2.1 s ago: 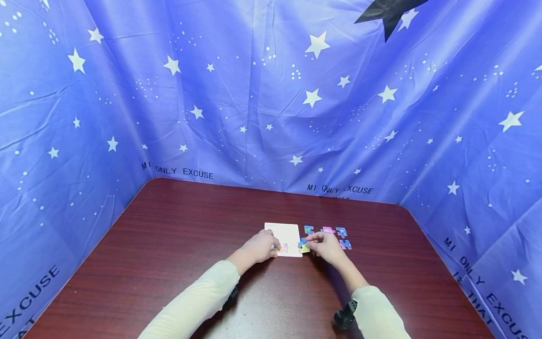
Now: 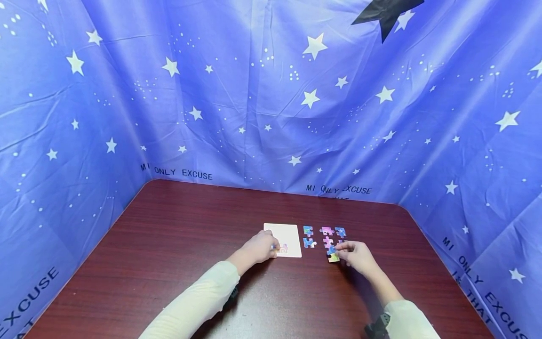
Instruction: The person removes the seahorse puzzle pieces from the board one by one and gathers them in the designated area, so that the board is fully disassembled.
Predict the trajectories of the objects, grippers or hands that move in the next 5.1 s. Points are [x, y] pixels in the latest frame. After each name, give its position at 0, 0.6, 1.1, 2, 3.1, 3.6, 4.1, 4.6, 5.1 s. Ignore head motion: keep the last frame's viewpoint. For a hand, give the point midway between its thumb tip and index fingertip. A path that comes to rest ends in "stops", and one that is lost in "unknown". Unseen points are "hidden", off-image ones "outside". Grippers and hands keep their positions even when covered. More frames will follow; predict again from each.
blue and yellow puzzle piece: [333, 254] [342, 258] [348, 259] stops
right hand: [340, 253] [349, 256] [355, 258] [353, 259] [353, 254] [340, 246] [313, 243] [297, 245] [291, 248]

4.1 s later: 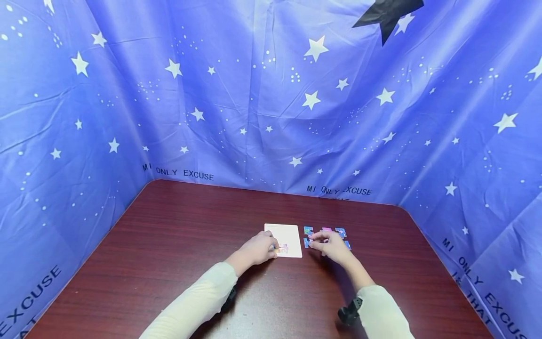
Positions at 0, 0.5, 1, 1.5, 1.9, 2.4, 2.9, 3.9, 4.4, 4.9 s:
pink puzzle piece: [284, 250] [284, 250] [284, 250] [283, 249] [283, 249] [284, 249] [284, 248] [286, 246] [293, 247] [303, 248]
right hand: [314, 243] [297, 245] [291, 248] [290, 250] [289, 250] [289, 251] [289, 250] [292, 248] [301, 249] [310, 250]

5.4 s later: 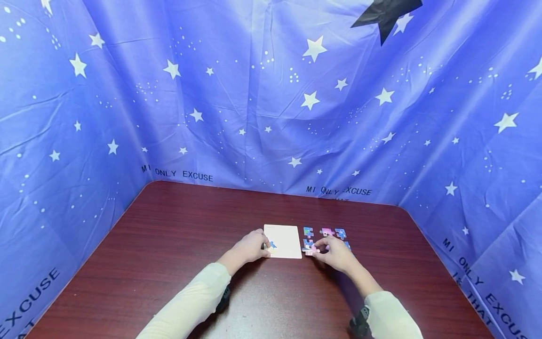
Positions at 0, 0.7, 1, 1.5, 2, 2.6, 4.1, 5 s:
pink puzzle piece: [311, 250] [320, 253] [323, 255] [329, 257] [332, 259] stops
right hand: [318, 252] [328, 256] [331, 257] [337, 260] [341, 262] [340, 262] [328, 254] [291, 248]

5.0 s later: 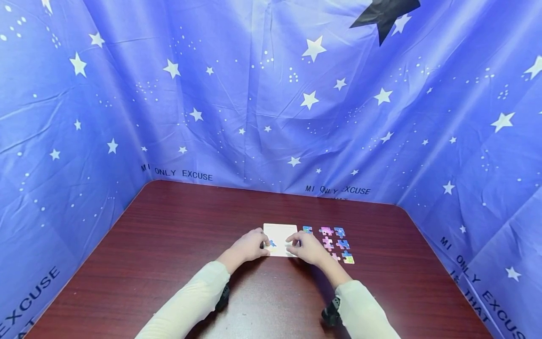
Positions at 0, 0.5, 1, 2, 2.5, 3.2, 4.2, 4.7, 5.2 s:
blue and cream puzzle piece: [272, 247] [272, 247] [272, 247] [270, 245] [270, 244] [280, 243] [304, 246] [310, 250] [312, 255]
right hand: [291, 247] [279, 248] [277, 249] [278, 247] [278, 247] [287, 246] [311, 250] [318, 254] [319, 258]

